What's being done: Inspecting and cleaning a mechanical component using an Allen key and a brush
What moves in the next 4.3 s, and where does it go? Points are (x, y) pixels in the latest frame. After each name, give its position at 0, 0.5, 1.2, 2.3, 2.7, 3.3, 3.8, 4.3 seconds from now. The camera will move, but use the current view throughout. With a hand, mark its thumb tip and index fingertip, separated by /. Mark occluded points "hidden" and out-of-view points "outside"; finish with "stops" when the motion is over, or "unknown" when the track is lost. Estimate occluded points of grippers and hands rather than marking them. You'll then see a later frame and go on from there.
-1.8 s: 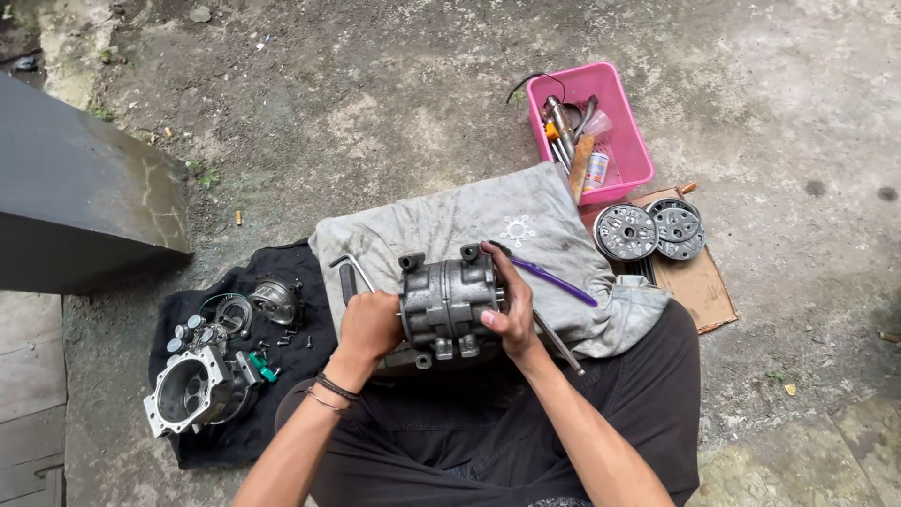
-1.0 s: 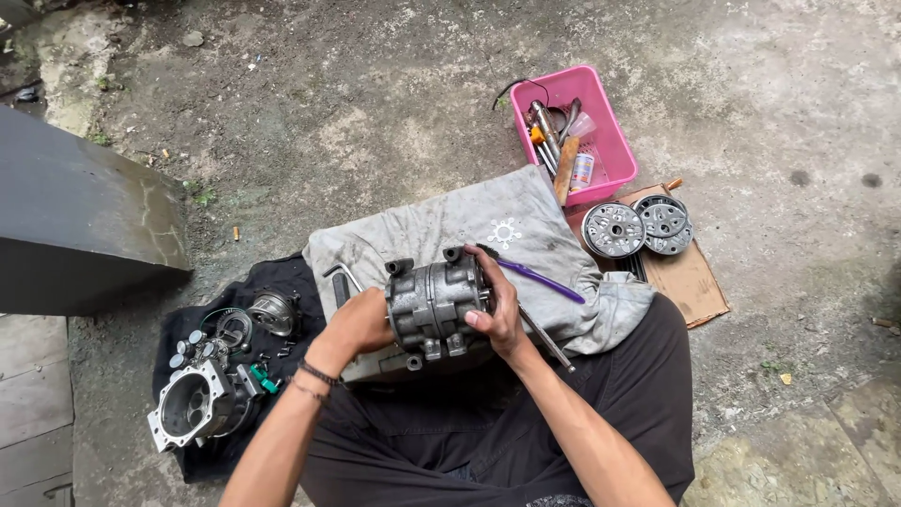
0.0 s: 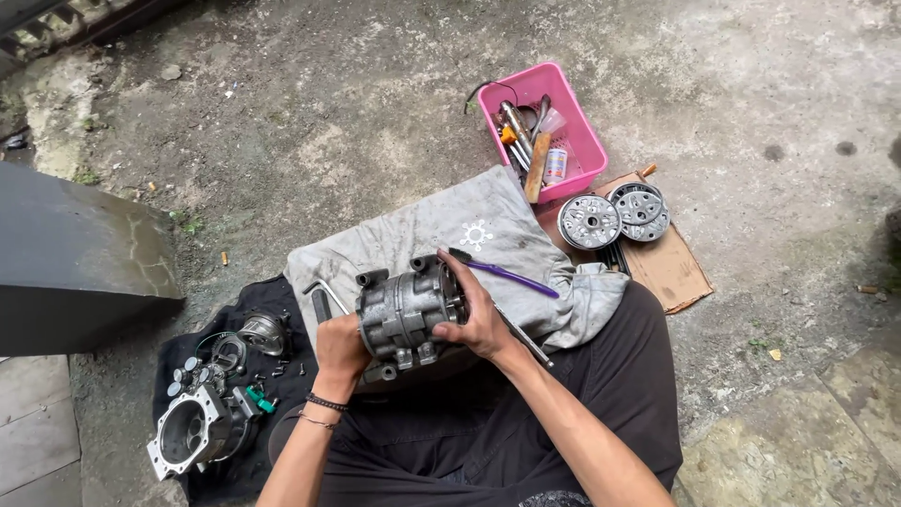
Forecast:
left hand: (369, 327)/(361, 337) (364, 327)/(357, 333) (362, 326)/(362, 332) (375, 332)/(363, 332) (368, 328)/(362, 333) (336, 328)/(353, 319) (345, 320)/(353, 340) (345, 319)/(350, 342)

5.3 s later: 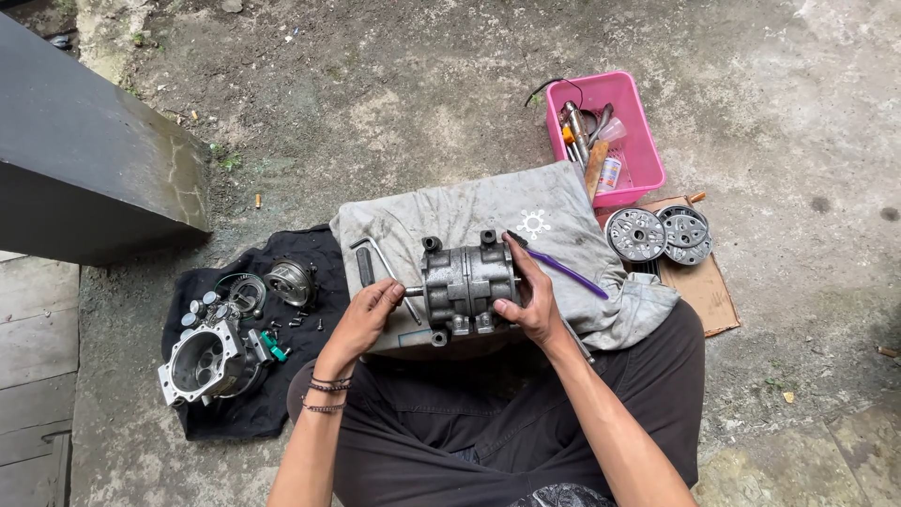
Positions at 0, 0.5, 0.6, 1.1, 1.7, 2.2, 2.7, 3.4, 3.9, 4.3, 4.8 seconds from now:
grey metal compressor body with shaft: (466, 284) (466, 285) (466, 286) (468, 277) (470, 280) (464, 282) (474, 281) (446, 261) (438, 258) (431, 215) (440, 225)
left hand: (401, 286)/(396, 311) (400, 285)/(399, 310) (401, 288)/(406, 303) (420, 291)/(421, 283) (423, 292)/(422, 284) (393, 286)/(398, 279) (384, 270)/(399, 267) (377, 227)/(396, 229) (390, 220)/(407, 224) (401, 170)/(420, 177) (442, 183)/(459, 196)
right hand: (494, 310)/(502, 235) (492, 312)/(501, 236) (493, 312)/(501, 235) (496, 303)/(509, 243) (520, 267)/(515, 277) (514, 264)/(523, 298) (502, 269)/(493, 294) (486, 254)/(463, 268) (475, 282)/(467, 279) (475, 241)/(467, 239) (481, 255)/(470, 256)

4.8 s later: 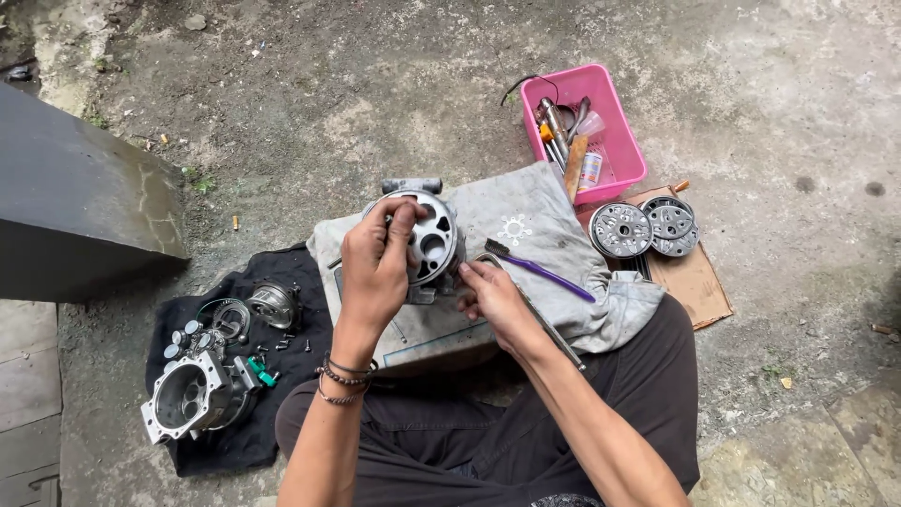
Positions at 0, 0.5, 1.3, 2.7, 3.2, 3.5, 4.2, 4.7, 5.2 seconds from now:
grey metal compressor body with shaft: (415, 242) (418, 263) (411, 277) (411, 271) (412, 271) (409, 271) (412, 269) stops
large long Allen key: (534, 311) (534, 311) (517, 301) (502, 295) (510, 322) (497, 336) (498, 334) (534, 311) (537, 324)
left hand: (409, 205)/(428, 216) (405, 241)/(421, 251) (416, 274)/(399, 232) (417, 261)/(373, 217) (415, 259)/(377, 217) (414, 259)/(376, 216) (417, 256)/(378, 213) stops
right hand: (462, 266)/(452, 267) (459, 286)/(455, 292) (527, 321)/(530, 306) (515, 330)/(506, 324) (527, 356)/(518, 350) (519, 371)/(512, 359) (521, 370)/(515, 358) (544, 373)/(540, 356) (538, 369)/(536, 350)

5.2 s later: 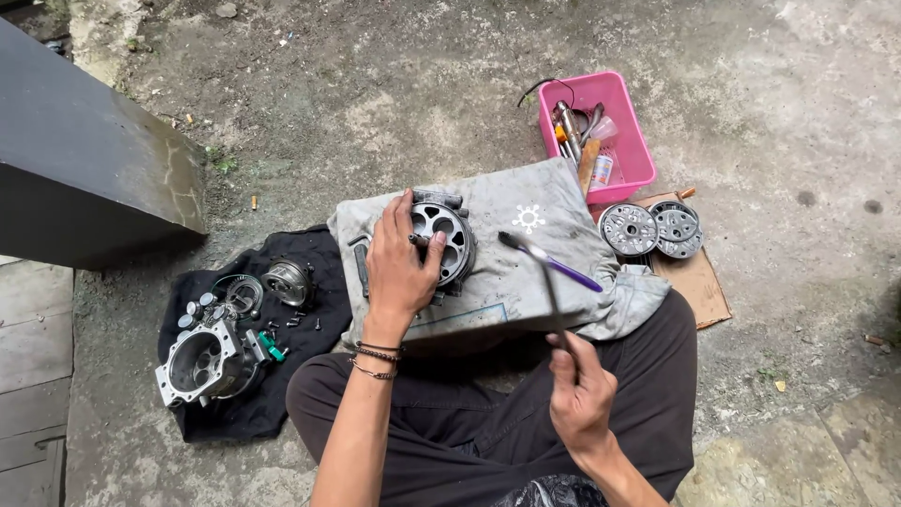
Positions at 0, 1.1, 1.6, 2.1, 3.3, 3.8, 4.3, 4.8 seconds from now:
large long Allen key: (550, 299) (548, 332) (543, 342) (499, 336) (511, 337) (498, 331) (517, 324) (542, 313)
left hand: (442, 233)/(407, 190) (440, 228)/(405, 188) (441, 228)/(405, 187) (441, 228)/(404, 187) (425, 250)/(419, 182) (418, 258)/(415, 185) (416, 255)/(413, 185) (450, 221)/(403, 186)
right hand: (547, 349)/(546, 331) (548, 375)/(550, 358) (544, 381)/(549, 363) (520, 374)/(522, 355) (539, 376)/(540, 358) (518, 371)/(516, 355) (530, 367)/(530, 351) (550, 358)/(548, 348)

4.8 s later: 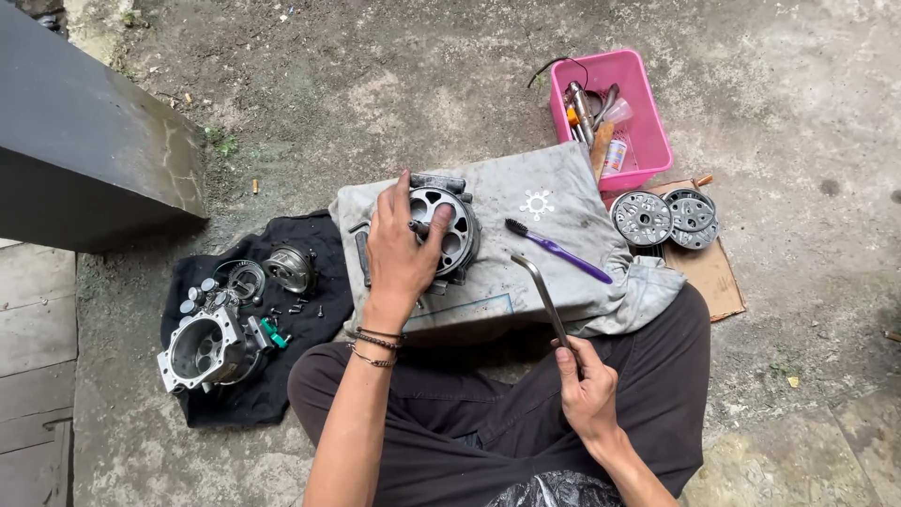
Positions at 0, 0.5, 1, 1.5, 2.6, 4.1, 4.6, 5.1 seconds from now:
grey metal compressor body with shaft: (436, 230) (434, 234) (432, 236) (431, 236) (429, 237) (411, 281) (443, 284) (447, 278)
large long Allen key: (549, 306) (531, 297) (538, 286) (544, 290) (537, 286) (538, 296) (544, 295) (546, 297)
left hand: (454, 211)/(404, 173) (444, 247)/(398, 194) (437, 240)/(397, 193) (442, 226)/(397, 201) (430, 227)/(399, 199) (371, 279)/(391, 234) (422, 288)/(450, 239) (426, 263)/(440, 216)
right hand: (557, 351)/(554, 341) (555, 328)/(559, 314) (559, 300)/(561, 295) (455, 294)/(449, 281) (556, 282)/(566, 276) (560, 316)/(568, 309) (568, 319)/(572, 315) (570, 329)/(570, 322)

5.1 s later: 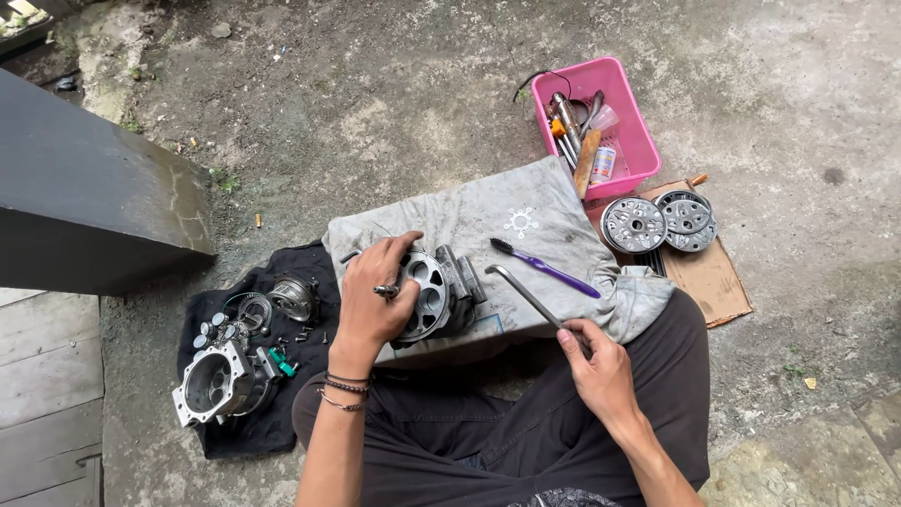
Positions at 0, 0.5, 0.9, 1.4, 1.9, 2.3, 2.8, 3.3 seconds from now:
grey metal compressor body with shaft: (429, 296) (433, 295) (433, 296) (430, 295) (433, 319) (437, 326) (448, 330) (437, 354)
left hand: (408, 282)/(419, 235) (422, 276)/(418, 243) (421, 275)/(416, 244) (404, 280)/(406, 248) (400, 301)/(398, 275) (414, 314)/(401, 292) (438, 315)/(408, 310) (412, 333)/(388, 335)
right hand: (563, 337)/(565, 329) (563, 333)/(564, 322) (561, 336)/(568, 320) (562, 335)/(567, 319) (561, 335)/(564, 322) (560, 335)/(561, 324) (569, 341)/(560, 341) (566, 354)/(556, 360)

